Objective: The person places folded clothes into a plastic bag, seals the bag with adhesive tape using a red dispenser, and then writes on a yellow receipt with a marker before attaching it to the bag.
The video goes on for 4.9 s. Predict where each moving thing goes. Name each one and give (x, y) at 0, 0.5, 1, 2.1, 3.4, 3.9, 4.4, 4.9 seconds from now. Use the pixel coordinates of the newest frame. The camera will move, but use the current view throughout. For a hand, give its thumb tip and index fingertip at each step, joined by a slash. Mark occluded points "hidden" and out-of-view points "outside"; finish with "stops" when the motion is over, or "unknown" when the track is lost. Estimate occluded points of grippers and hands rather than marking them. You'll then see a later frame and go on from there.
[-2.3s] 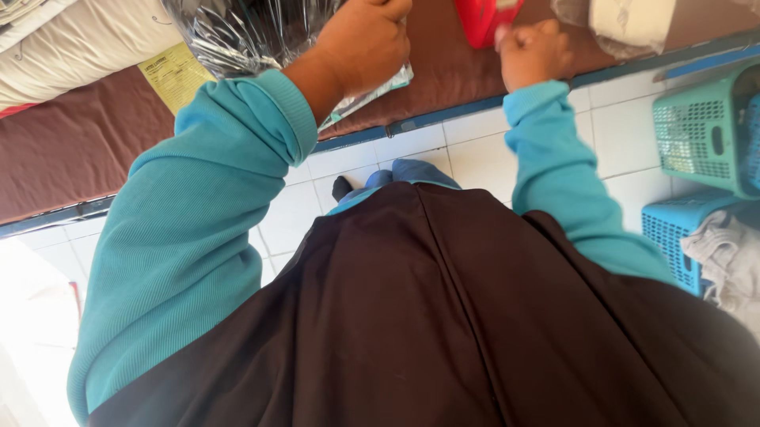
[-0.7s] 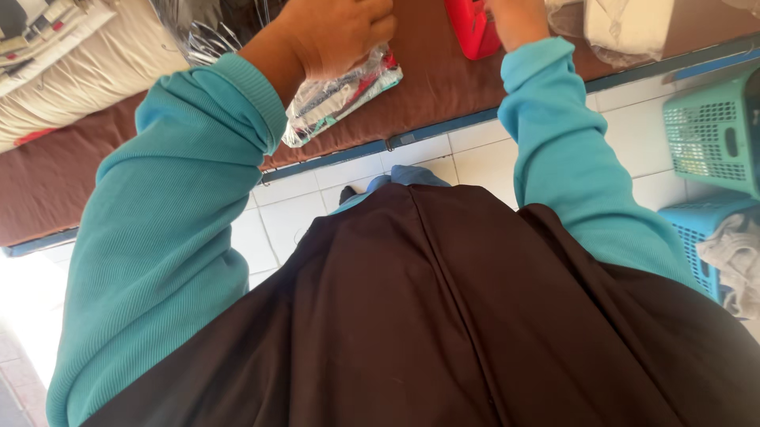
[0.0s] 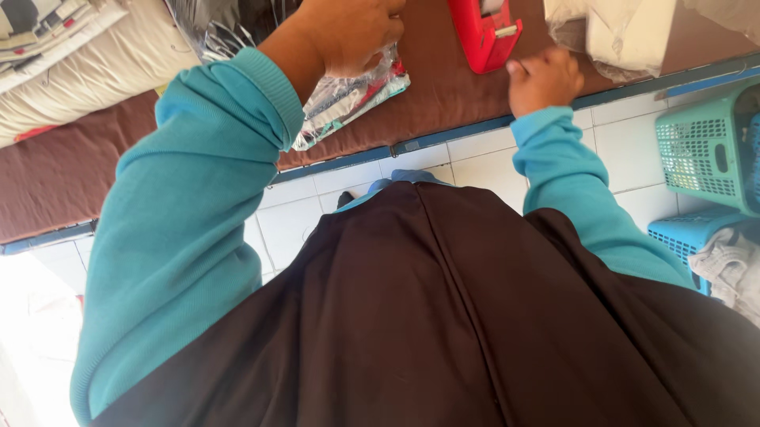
clear plastic bag of folded clothes: (279, 36) (270, 19) (274, 13) (298, 44) (309, 22) (328, 30) (317, 16) (307, 2)
left hand: (376, 59)/(390, 35) (376, 53)/(392, 32) (380, 52)/(394, 28) (372, 35)/(382, 20) (379, 45)/outside (377, 43)/outside unknown
right hand: (510, 66)/(518, 80) (388, 41)/(381, 74) (344, 89)/(351, 120) (512, 65)/(515, 78) outside (538, 42)/(533, 49) (494, 42)/(485, 53) (393, 24)/(430, 20)

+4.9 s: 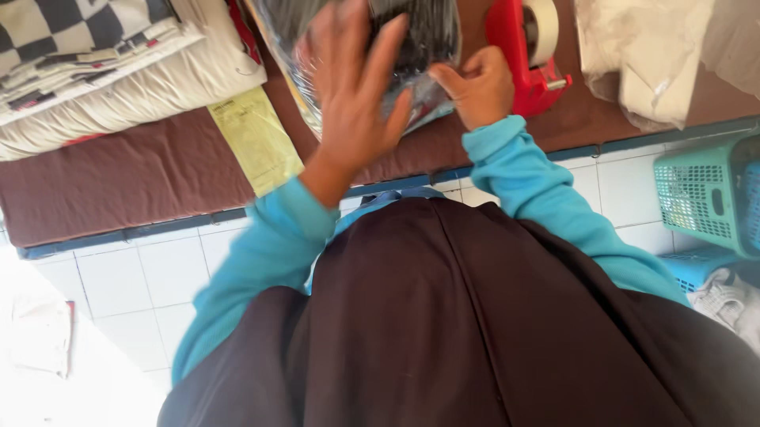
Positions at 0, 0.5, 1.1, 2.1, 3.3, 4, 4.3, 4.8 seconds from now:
clear plastic bag of folded clothes: (362, 47) (309, 22) outside (327, 18) (343, 75) (396, 70) (418, 64) (423, 53)
left hand: (400, 98)/(392, 44) (248, 55)/(213, 18) (292, 75)/(264, 44) (460, 39)/(464, 27) (403, 123)/(399, 120) (342, 17)/(337, 15) (392, 51)/(363, 3) (407, 39)/outside
right hand: (432, 71)/(465, 71) (388, 114)/(402, 74) outside (538, 55)/(545, 51) (531, 128)/(539, 132) (424, 102)/(408, 128) (428, 93)/(399, 112) (387, 135)/(391, 152)

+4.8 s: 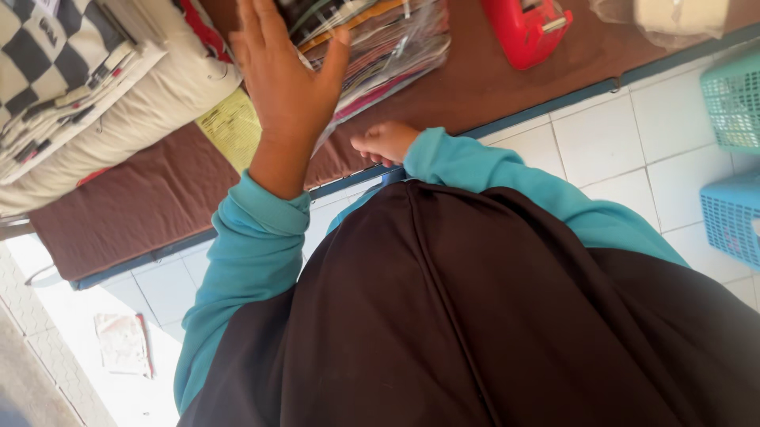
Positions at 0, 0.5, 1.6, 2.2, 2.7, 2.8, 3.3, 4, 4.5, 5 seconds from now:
clear plastic bag of folded clothes: (362, 42) (327, 27) (322, 45) (330, 39) (342, 51) (340, 56) (351, 71) (354, 56) (338, 53) (337, 53)
left hand: (341, 32)/outside (372, 61)/outside (367, 54)/outside (371, 63)/outside (375, 63)/outside (374, 67)/outside (305, 121)/(246, 90) (328, 144)/(323, 147) (338, 142)/(332, 144) (339, 144)/(342, 140)
right hand: (359, 128)/(369, 144) (529, 12)/(527, 24) (385, 33)/(395, 56) (528, 6)/(524, 24) (556, 65)/(564, 74) (561, 64)/(564, 76) (412, 66)/(402, 88) (400, 80)/(398, 89) (392, 89)/(391, 91) (393, 90)/(391, 90)

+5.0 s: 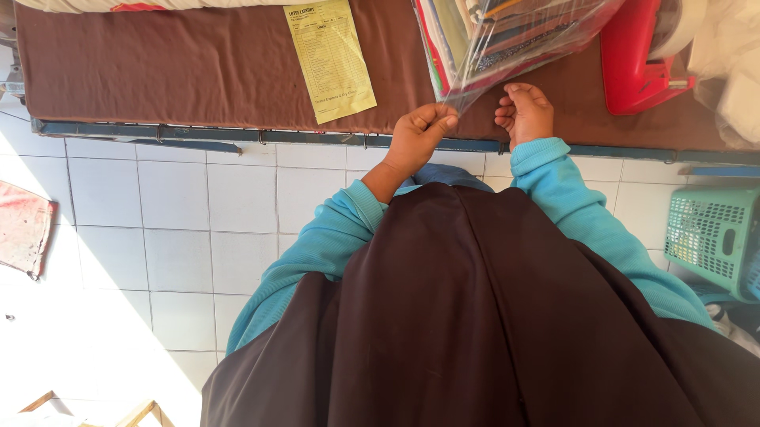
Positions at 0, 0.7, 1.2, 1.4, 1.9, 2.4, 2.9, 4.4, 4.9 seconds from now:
clear plastic bag of folded clothes: (505, 30) (513, 25) (508, 46) (513, 47) (494, 15) (510, 17) (509, 48) outside (518, 39)
left hand: (452, 119)/(455, 116) (463, 119)/(454, 118) (434, 121)/(449, 120) (458, 129)/(483, 120) (456, 77)/(458, 74) (466, 87)/(468, 86) (471, 62)/(476, 68) (498, 64)/(528, 38) (519, 44)/(538, 17)
right hand: (514, 90)/(510, 89) (457, 58)/(460, 33) (439, 141)/(484, 91) (465, 119)/(466, 101) (630, 88)/(627, 90) (686, 98)/(666, 105) (626, 133)/(617, 148) (662, 65)/(648, 88) (648, 131)/(637, 138)

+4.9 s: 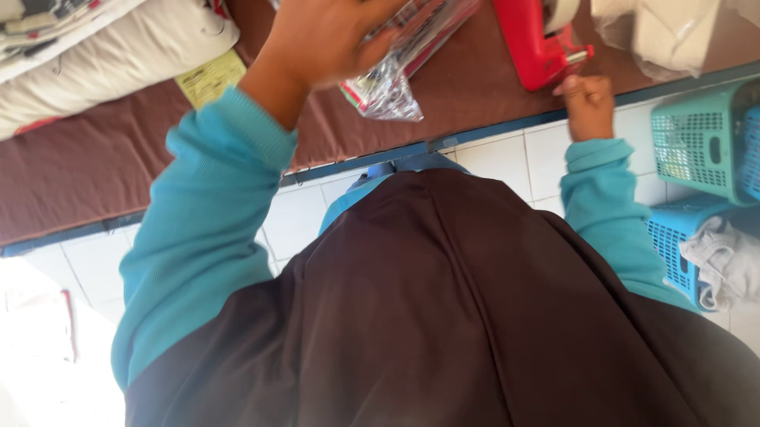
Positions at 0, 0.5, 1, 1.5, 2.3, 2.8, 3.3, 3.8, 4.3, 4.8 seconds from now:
clear plastic bag of folded clothes: (386, 36) (386, 37) (381, 32) (375, 15) (379, 33) (390, 37) (395, 34) (433, 10) stops
yellow receipt: (214, 81) (214, 81) (214, 81) (214, 81) (214, 81) (214, 81) (214, 81) (214, 81) (250, 101) (291, 106)
left hand: (389, 39)/(397, 9) (396, 20)/(388, 8) (387, 28)/outside (386, 36)/outside (405, 9)/(396, 5) (412, 22)/(398, 7) (409, 26)/(406, 6) (209, 63)/(176, 42) (275, 120)/(231, 109) (325, 107)/(302, 93)
right hand: (573, 80)/(567, 90) (400, 96)/(418, 97) (409, 64)/(416, 60) (557, 16)/(553, 24) (584, 95)/(590, 97) (411, 72)/(416, 74) (415, 77)/(432, 66) outside outside (414, 79)/(404, 96)

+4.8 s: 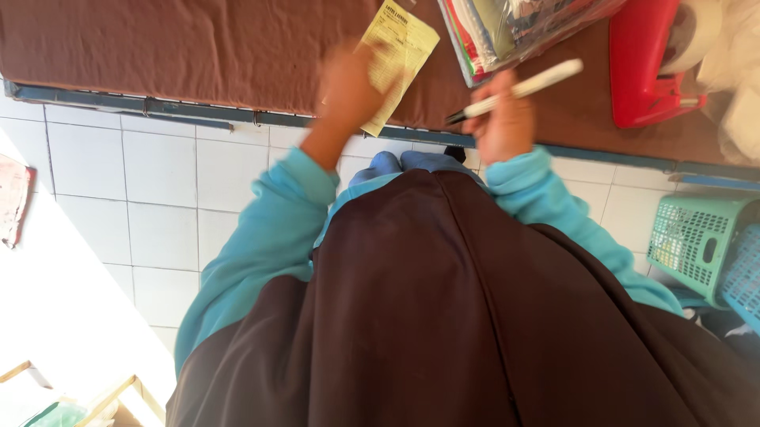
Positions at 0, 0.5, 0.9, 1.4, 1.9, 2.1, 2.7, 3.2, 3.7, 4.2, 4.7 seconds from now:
yellow receipt: (392, 62) (354, 56) (354, 56) (354, 56) (400, 50) stops
white marker: (518, 90) (490, 86) (577, 28) (427, 36) (444, 76) (440, 82) (432, 85) (436, 82) (440, 82) (444, 78) (459, 72)
black marker cap: (456, 117) (439, 130) (370, 164) hidden hidden hidden hidden hidden hidden hidden hidden
left hand: (404, 75)/(383, 52) (435, 122)/(433, 146) (370, 141)/(354, 181) (300, 59)/(310, 63) (392, 111)/(388, 56) stops
right hand: (510, 77)/(487, 91) (486, 71)/(460, 104) outside/(556, 33) (399, 59)/(399, 51) (407, 87)/(412, 77) (404, 92)/(409, 85) (401, 91)/(403, 87) (404, 89)/(408, 85) (407, 86)/(411, 85) (410, 84)/(414, 82) (423, 81)/(426, 77)

